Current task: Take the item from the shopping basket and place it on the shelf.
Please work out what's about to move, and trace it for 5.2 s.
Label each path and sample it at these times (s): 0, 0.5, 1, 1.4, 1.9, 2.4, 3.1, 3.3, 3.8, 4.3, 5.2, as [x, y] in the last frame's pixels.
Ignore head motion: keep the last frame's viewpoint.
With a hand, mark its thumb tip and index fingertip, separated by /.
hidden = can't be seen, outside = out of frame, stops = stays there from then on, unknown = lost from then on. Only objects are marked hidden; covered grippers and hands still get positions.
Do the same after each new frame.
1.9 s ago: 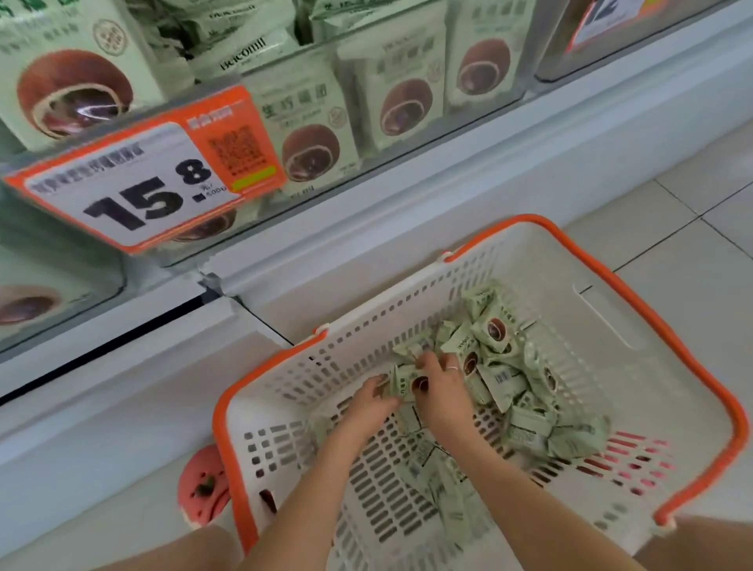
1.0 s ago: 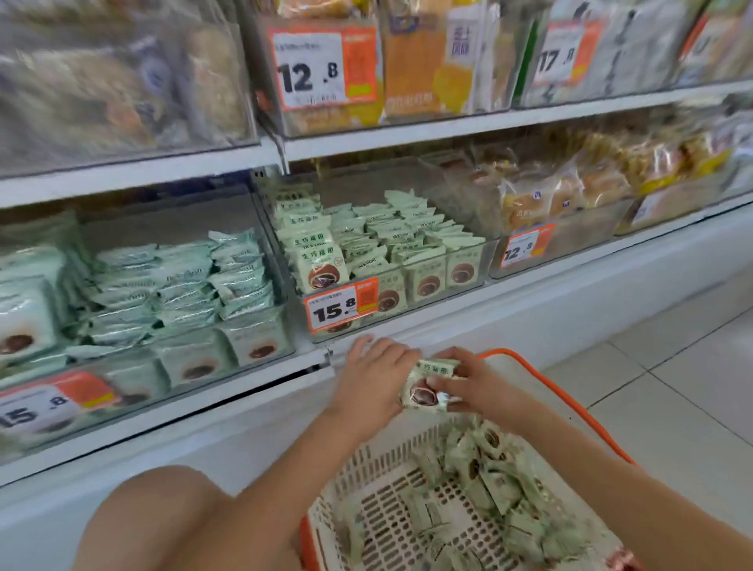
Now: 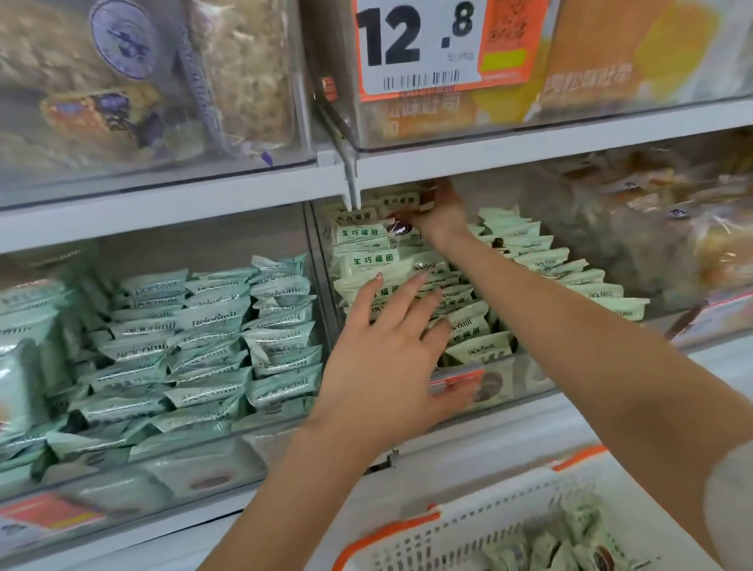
pale green snack packet: hidden hidden hidden outside outside outside [699, 466] [561, 273] [412, 226] stops
left hand: [470, 379]/[429, 329] [477, 382]/[457, 330] outside outside outside outside/[535, 535] [483, 421]/[529, 376] [479, 399]/[478, 350] [471, 384]/[471, 350] [469, 390]/[478, 343] outside
right hand: [402, 215]/[424, 193] [444, 208]/[476, 186] outside/[569, 553] outside outside outside [653, 468]/[646, 411] [543, 284]/[559, 247] [406, 221]/[433, 204] [445, 220]/[482, 191] outside/[611, 542]

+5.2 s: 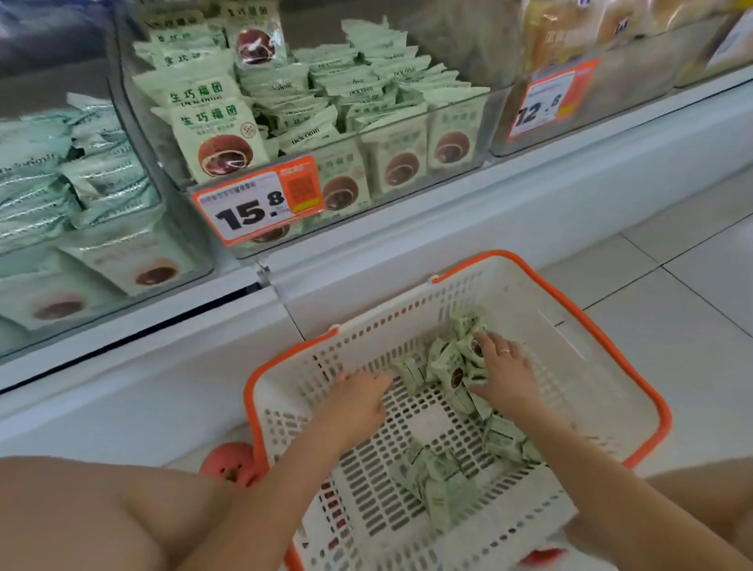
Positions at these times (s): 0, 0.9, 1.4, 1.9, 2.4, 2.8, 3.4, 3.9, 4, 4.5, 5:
pale green snack packet: hidden [445, 344] [394, 246] [298, 9] [268, 42] [257, 25] stops
pale green snack packet: hidden hidden hidden hidden hidden hidden [441, 369] [439, 357] [435, 358] [431, 351] [418, 298]
left hand: [380, 395]/[397, 373] [426, 359]/[406, 337] [380, 261]/[382, 233] [282, 195]/[275, 171] [278, 191]/[270, 167] [277, 194]/[278, 139] [387, 343]/[400, 332] [377, 397]/[381, 386] [381, 402]/[384, 388] [402, 405]/[401, 359] [414, 342]/[393, 253]
right hand: [467, 381]/[480, 330] [433, 368]/[453, 325] [390, 256]/[398, 188] outside/[332, 1] [258, 60]/[291, 8] [277, 37]/outside [470, 336]/[473, 316] [429, 381]/[450, 337] [424, 382]/[445, 336] [416, 362]/[431, 335] [420, 298]/[430, 248]

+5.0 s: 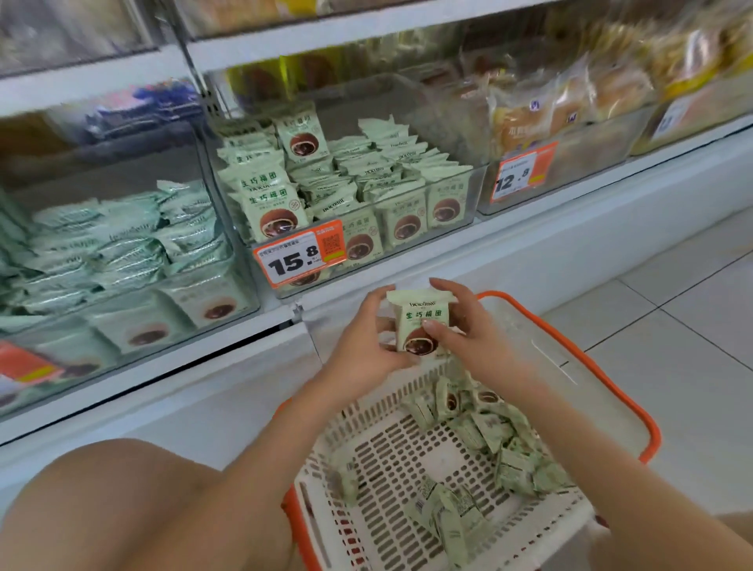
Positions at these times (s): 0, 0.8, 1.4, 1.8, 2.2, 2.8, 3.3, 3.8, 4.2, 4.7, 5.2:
pale green snack packet: [421, 321] [303, 142] [310, 146] [305, 138] stops
pale green snack packet: [344, 473] [344, 473] [344, 473] [344, 473] [351, 469] [364, 462] [410, 419] [411, 219] [326, 160] [319, 160] [319, 160]
left hand: [419, 359]/[400, 287] [332, 248]/[321, 227] [322, 241]/[319, 218] [381, 256]/[395, 258] [353, 423]/[365, 413] [345, 439]/[351, 415] [391, 444]/[411, 377] [337, 259]/[336, 196] [334, 229]/[333, 214] [343, 229]/[359, 217] [412, 427]/[426, 432]
right hand: [423, 322]/[430, 283] [301, 138]/[321, 109] [302, 145]/[326, 104] [409, 187]/[414, 173] [397, 452]/[402, 427] [359, 454]/[368, 451] [410, 408]/[415, 402] [419, 225]/[423, 202] [324, 160]/[340, 135] [336, 161]/[355, 124] [476, 452]/[483, 422]

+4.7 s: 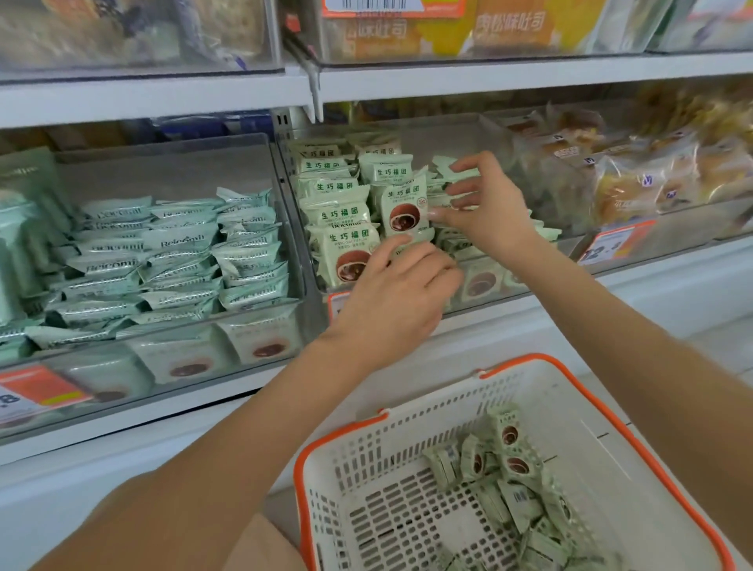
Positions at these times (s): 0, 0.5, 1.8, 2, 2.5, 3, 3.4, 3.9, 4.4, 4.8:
pale green snack packet: hidden hidden [487, 460] [472, 404] [463, 198] [408, 221] [406, 210] stops
pale green snack packet: hidden hidden hidden hidden hidden hidden hidden hidden [549, 494] [560, 508]
left hand: [428, 290]/[447, 279] [446, 505]/[462, 514] [513, 460]/[503, 450] [492, 433]/[469, 404] [393, 269]/[377, 252] [384, 276]/[379, 257] [417, 324]/[439, 309] [409, 518]/[426, 515] [421, 544]/[429, 534] [459, 522]/[462, 512]
right hand: [425, 211]/[451, 174] [511, 543]/[519, 507] [530, 458]/[512, 422] [522, 406]/[496, 393] [468, 180]/[478, 160] [403, 222]/[407, 175] [511, 246]/[532, 227] [550, 530]/[567, 501] [534, 500]/[559, 490] [565, 506]/[568, 496]

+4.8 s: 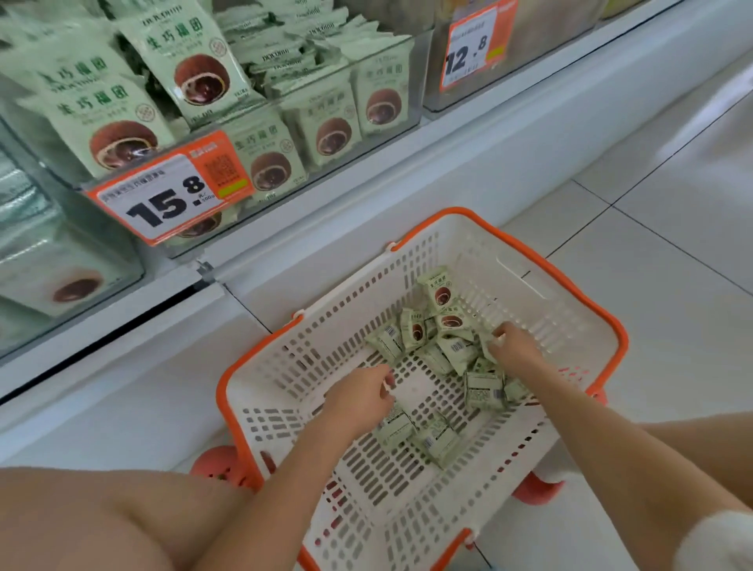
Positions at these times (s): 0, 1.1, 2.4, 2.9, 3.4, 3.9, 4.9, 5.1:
pale green snack packet: [488, 345] [427, 319] [203, 81] [196, 83] stops
pale green snack packet: hidden hidden hidden hidden [467, 405] [458, 410] [394, 352] [372, 307]
left hand: [391, 388]/[394, 379] [432, 392]/[426, 298] [136, 175]/[148, 142] [140, 183]/[159, 139] [331, 347]/[354, 340] [347, 396]/[368, 384] [382, 392]/[397, 290] [363, 341]/[369, 214]
right hand: [492, 342]/[495, 333] [409, 329]/[423, 299] [215, 65]/[234, 59] outside [467, 379]/[468, 338] [461, 411]/[465, 367] [392, 358]/[380, 327] [374, 312]/[359, 279]

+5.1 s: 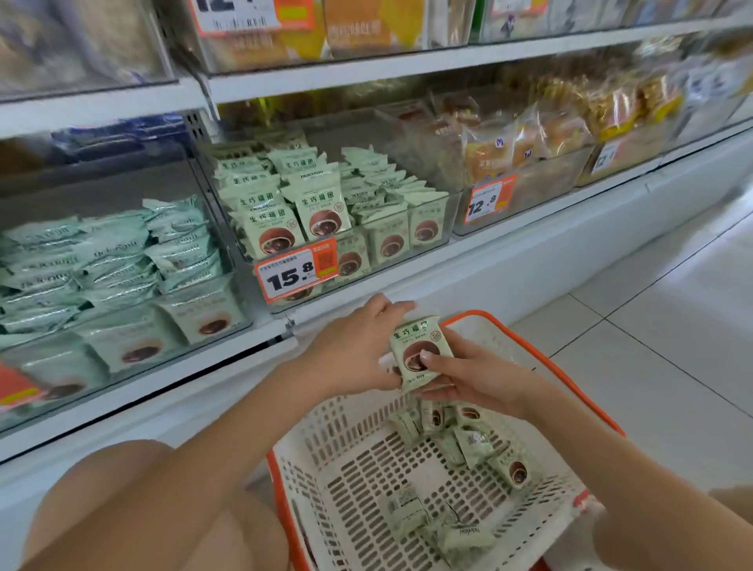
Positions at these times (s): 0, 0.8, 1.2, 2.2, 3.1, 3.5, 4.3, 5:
pale green snack packet: [420, 352] [379, 149] [329, 142] [324, 138] [321, 144] stops
pale green snack packet: [473, 444] [473, 444] [473, 444] [473, 444] [473, 444] [473, 444] [471, 435] [458, 375]
left hand: [408, 380]/[419, 294] [334, 251]/[305, 184] [324, 259]/[303, 211] [319, 258]/[304, 216] [321, 256]/[305, 214] [386, 331]/[392, 320] [429, 433]/[426, 417] [439, 395]/[475, 324]
right hand: [419, 358]/[406, 337] [372, 157]/[391, 142] [328, 139]/[342, 131] [325, 137]/[334, 123] [347, 121]/[361, 101] [471, 303]/[464, 293] [464, 437]/[489, 418] [459, 376]/[470, 355]

